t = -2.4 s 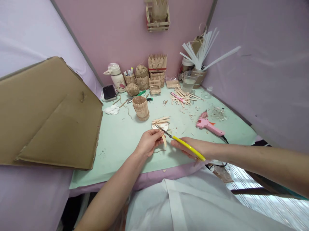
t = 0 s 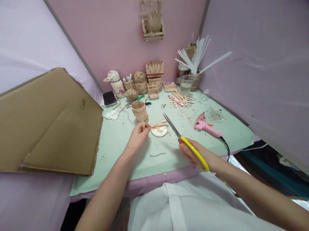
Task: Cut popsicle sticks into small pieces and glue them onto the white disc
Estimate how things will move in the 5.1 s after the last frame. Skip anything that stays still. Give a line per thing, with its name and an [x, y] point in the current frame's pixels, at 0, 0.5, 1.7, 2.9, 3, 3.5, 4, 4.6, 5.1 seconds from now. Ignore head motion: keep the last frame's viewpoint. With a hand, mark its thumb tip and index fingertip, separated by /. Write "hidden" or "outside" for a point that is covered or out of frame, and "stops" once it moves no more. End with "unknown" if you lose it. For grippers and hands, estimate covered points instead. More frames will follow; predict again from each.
yellow and red handled scissors: [183, 140] [185, 141] [184, 141] [180, 125] [180, 125] [180, 124] [184, 125] [185, 125] [187, 127]
short wooden popsicle stick: [143, 126] [147, 119] [148, 125] [153, 132] [153, 132] [153, 131] [157, 135] [162, 140] [166, 147]
left hand: [151, 129]/[151, 128] [153, 127]/[155, 128] [158, 128]/[157, 127] [168, 132]/[168, 135] [168, 133]/[168, 135] [167, 130]/[165, 133] [156, 130]/[159, 130] [170, 152]/[174, 151] [175, 144]/[175, 142]
right hand: [177, 147]/[186, 151] [178, 148]/[187, 151] [177, 148]/[186, 152] [167, 135]/[175, 133] [167, 135]/[174, 132] [168, 135]/[175, 132] [172, 135]/[177, 136] [172, 135]/[176, 133] [174, 137]/[179, 136]

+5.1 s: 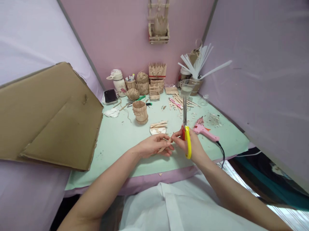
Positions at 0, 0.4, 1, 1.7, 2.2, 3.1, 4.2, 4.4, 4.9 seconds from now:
yellow and red handled scissors: [186, 128] [186, 131] [175, 148] [176, 154] [178, 155] [180, 158] [188, 169] stops
short wooden popsicle stick: [164, 147] [160, 140] [158, 143] [162, 152] [163, 154] [166, 146] [170, 158] stops
left hand: [172, 144]/[173, 143] [163, 138]/[162, 137] [161, 137]/[160, 137] [166, 144]/[164, 145] [167, 145]/[166, 147] [168, 148]/[169, 151] [173, 156]/[174, 166] [173, 157]/[172, 167] [172, 160]/[173, 167]
right hand: [172, 137]/[177, 137] [173, 137]/[178, 140] [172, 158]/[178, 158] [175, 164]/[178, 166] [175, 163]/[181, 168] [177, 169]/[185, 168] [186, 176]/[193, 180] [187, 177]/[194, 182] [185, 180]/[193, 182]

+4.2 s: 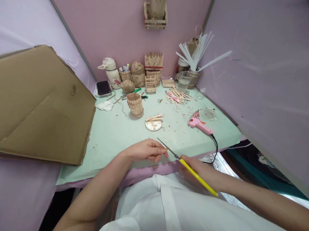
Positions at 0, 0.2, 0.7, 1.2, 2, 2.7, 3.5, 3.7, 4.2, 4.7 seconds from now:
yellow and red handled scissors: [182, 162] [183, 162] [183, 163] [185, 157] [175, 151] [174, 151] [180, 148] [176, 145] [148, 122] [145, 124]
short wooden popsicle stick: [164, 151] [165, 151] [166, 151] [164, 144] [157, 151] [157, 146] [159, 141] [155, 134] [133, 118] [126, 119]
left hand: [168, 149]/[168, 159] [168, 150]/[166, 160] [167, 153]/[167, 160] [164, 145]/[167, 149] [161, 146]/[162, 147] [161, 146]/[163, 148] [161, 143]/[163, 145] [156, 136]/[157, 140] [132, 120]/[137, 122] [126, 117]/[128, 118]
right hand: [180, 168]/[187, 172] [180, 169]/[188, 173] [179, 172]/[186, 173] [180, 164]/[191, 167] [171, 158]/[179, 155] [170, 159]/[177, 153] [177, 157]/[184, 156] [174, 153]/[180, 149] [143, 128]/[148, 128] [142, 130]/[147, 123]

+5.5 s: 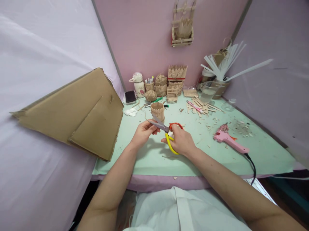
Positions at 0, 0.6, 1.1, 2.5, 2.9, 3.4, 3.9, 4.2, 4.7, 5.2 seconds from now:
yellow and red handled scissors: [168, 132] [168, 132] [168, 132] [168, 132] [168, 132] [171, 129] [170, 130] [170, 129] [172, 131] [174, 128]
right hand: [164, 137]/[170, 131] [164, 137]/[170, 131] [164, 137]/[170, 132] [165, 136]/[171, 132] [165, 136]/[171, 133] [168, 133]/[172, 129] [168, 135]/[172, 129] [168, 135]/[172, 129] [169, 135]/[173, 130] [173, 133]/[176, 128]

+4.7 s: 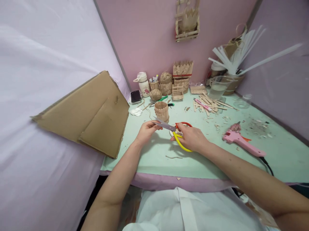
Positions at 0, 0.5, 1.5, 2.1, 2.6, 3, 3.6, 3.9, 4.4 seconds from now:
short wooden popsicle stick: [157, 126] [160, 124] [159, 126] [160, 123] [158, 123] [161, 128] [164, 131] stops
right hand: [172, 135]/[177, 130] [176, 132]/[180, 127] [176, 135]/[180, 129] [178, 132]/[181, 127] [177, 132]/[180, 128] [172, 134]/[177, 129] [171, 135]/[175, 131] [171, 136]/[175, 131] [174, 135]/[177, 133]

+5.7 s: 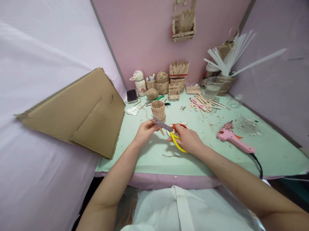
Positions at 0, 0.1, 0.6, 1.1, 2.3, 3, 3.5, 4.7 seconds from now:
short wooden popsicle stick: [162, 131] [162, 131] [161, 131] [158, 130] [158, 128] [156, 129] [156, 128] [157, 131]

